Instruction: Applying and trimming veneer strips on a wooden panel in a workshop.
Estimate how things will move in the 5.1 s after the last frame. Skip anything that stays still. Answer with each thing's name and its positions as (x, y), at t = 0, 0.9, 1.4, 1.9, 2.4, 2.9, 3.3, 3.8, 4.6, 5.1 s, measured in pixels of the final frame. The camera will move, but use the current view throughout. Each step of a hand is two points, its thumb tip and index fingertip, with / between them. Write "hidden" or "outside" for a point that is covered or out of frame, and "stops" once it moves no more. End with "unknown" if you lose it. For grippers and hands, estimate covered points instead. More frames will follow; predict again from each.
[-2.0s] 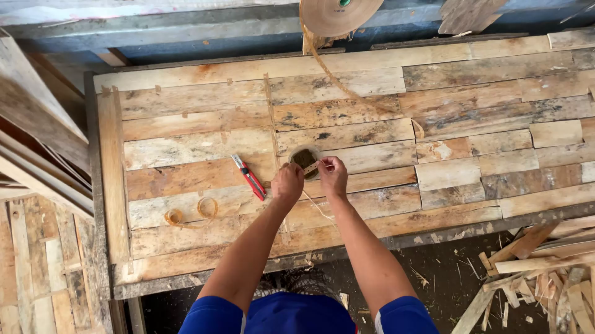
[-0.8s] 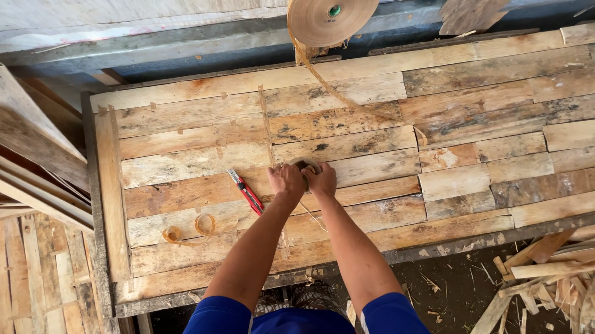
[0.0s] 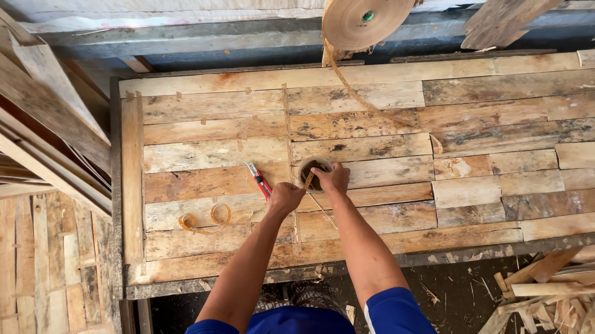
short strip of brown paper tape: (309, 180) (304, 201) (297, 225) (301, 231) (301, 232) (300, 230) (296, 230) (287, 231) (299, 229) (299, 231)
left hand: (304, 191)/(298, 194) (296, 209)/(291, 212) (285, 231)/(282, 234) (288, 233)/(284, 237) (288, 238)/(285, 239) (288, 232)/(284, 234) (281, 221)/(284, 234) (278, 215)/(278, 218) (285, 228)/(284, 227) (285, 230)/(283, 231)
right hand: (312, 169)/(332, 166) (315, 192)/(318, 192) (312, 220)/(315, 223) (314, 222)/(318, 223) (315, 226)/(319, 227) (314, 226)/(318, 227) (309, 229)/(311, 230) (291, 248)/(292, 244) (314, 227)/(316, 229) (313, 229)/(317, 230)

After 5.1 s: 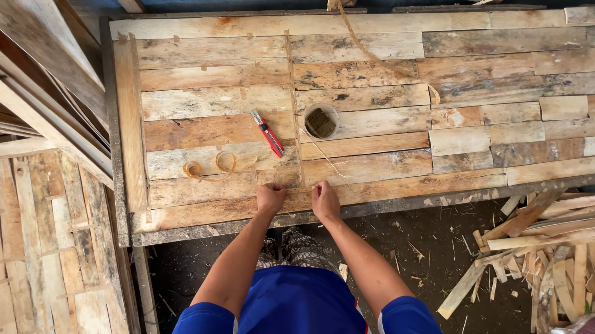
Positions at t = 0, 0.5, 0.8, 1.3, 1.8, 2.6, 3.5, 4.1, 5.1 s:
left hand: (285, 190)/(283, 191) (283, 190)/(282, 190) (283, 190)/(282, 190) (283, 192)/(282, 191) (283, 191)/(282, 191) (283, 190)/(281, 189) (290, 208)/(294, 188) (288, 209)/(280, 187) (296, 211)/(295, 190)
right hand: (313, 186)/(317, 187) (312, 186)/(316, 187) (312, 187)/(320, 184) (309, 186)/(321, 188) (303, 188)/(321, 188) (294, 190)/(320, 183) (305, 185)/(317, 187) (300, 187)/(315, 188) (299, 188)/(321, 190)

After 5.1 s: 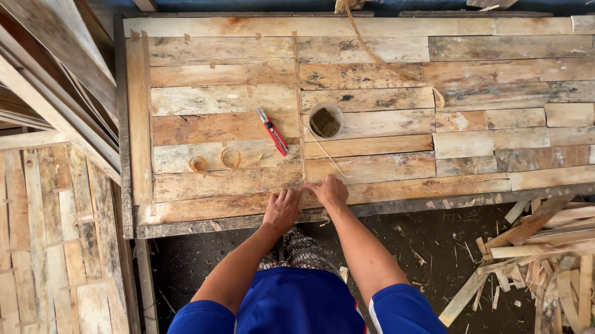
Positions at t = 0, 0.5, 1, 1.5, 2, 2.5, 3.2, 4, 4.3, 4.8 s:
short strip of brown paper tape: (297, 186) (297, 186) (301, 182) (301, 183) (302, 183) (300, 186) (300, 197) stops
long curled strip of brown paper tape: (227, 161) (227, 161) (227, 161) (227, 161) (227, 161) (227, 161) (227, 161) (227, 161) (232, 173) (243, 166)
thin pale wood sliver: (327, 154) (327, 154) (327, 154) (327, 154) (327, 154) (327, 154) (327, 154) (317, 154) (322, 161) (318, 168)
left hand: (300, 210)/(299, 188) (299, 211)/(295, 188) (293, 205)/(291, 185) (294, 206)/(291, 186) (292, 204)/(290, 186) (291, 202)/(292, 192) (288, 194)/(283, 197) (242, 180)/(239, 171) (251, 173)/(252, 165) (269, 161)/(264, 158)
right hand: (303, 187)/(324, 189) (303, 187)/(325, 186) (315, 182)/(325, 188) (310, 185)/(326, 189) (313, 181)/(326, 191) (310, 188)/(326, 193) (316, 190)/(319, 198) (324, 156)/(331, 158) (337, 145)/(342, 144) (321, 171)/(324, 170)

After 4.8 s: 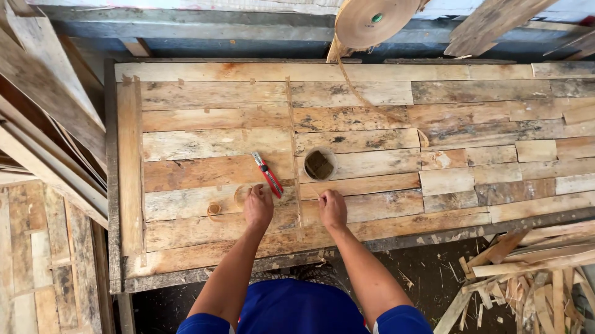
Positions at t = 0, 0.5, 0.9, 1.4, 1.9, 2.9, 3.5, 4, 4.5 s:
red utility knife: (268, 174) (268, 174) (268, 174) (268, 174) (268, 174) (310, 161) (425, 134) (447, 119) (438, 123)
plastic cup with dark sponge: (320, 164) (320, 164) (320, 164) (320, 164) (320, 164) (345, 154) (444, 129) (465, 117) (457, 120)
long curled strip of brown paper tape: (242, 196) (243, 183) (234, 155) (230, 150) (229, 156) (258, 166) (375, 147) (412, 123) (409, 126)
thin pale wood sliver: (318, 197) (294, 170) (271, 126) (274, 62) hidden hidden hidden hidden hidden
left hand: (268, 189)/(262, 186) (263, 172)/(266, 166) (247, 152)/(249, 145) (245, 145)/(243, 141) (251, 150)/(247, 160) (309, 171)/(295, 165) (418, 144)/(403, 139) (444, 129)/(429, 125) (428, 128)/(425, 126)
right hand: (320, 197)/(323, 197) (292, 165)/(293, 162) (294, 105)/(294, 104) (292, 67)/(291, 63) (319, 105)/(316, 104) (351, 161)/(348, 159) (439, 141)/(432, 141) (461, 130)/(454, 130) (472, 130)/(471, 130)

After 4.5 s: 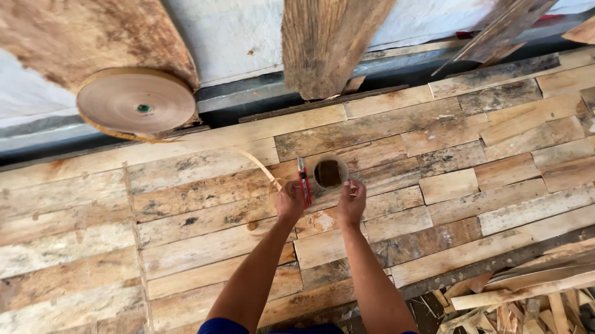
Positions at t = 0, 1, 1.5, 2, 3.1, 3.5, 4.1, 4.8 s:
long curled strip of brown paper tape: (274, 188) (243, 249) (223, 259) (213, 274) (314, 177) (314, 176) (303, 190) (299, 195)
left hand: (298, 187)/(298, 184) (236, 271)/(236, 261) (203, 272)/(202, 266) (238, 249)/(238, 238) (310, 184)/(306, 194) (313, 181)/(305, 193) (297, 199)/(292, 210) (293, 207)/(289, 219)
right hand: (347, 183)/(351, 181) (265, 239)/(261, 232) (262, 230)/(258, 232) (253, 235)/(249, 234) (326, 165)/(333, 154) (312, 176)/(343, 150) (314, 170)/(337, 159) (312, 177)/(313, 176)

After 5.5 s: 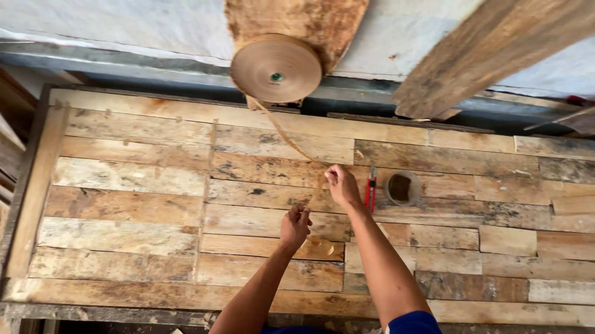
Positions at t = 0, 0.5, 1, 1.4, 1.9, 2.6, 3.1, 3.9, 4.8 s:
long curled strip of brown paper tape: (311, 201) (258, 188) (270, 178) (279, 181) stops
left hand: (307, 209)/(309, 212) (257, 193)/(260, 200) (270, 175)/(273, 182) (277, 171)/(280, 179) (279, 170)/(282, 178) stops
right hand: (326, 173)/(329, 172) (260, 154)/(262, 155) (273, 138)/(275, 137) (279, 135)/(281, 136) (278, 135)/(281, 136) (281, 137)/(284, 137) (282, 137)/(284, 135) (283, 138)/(287, 133) (280, 142)/(289, 131)

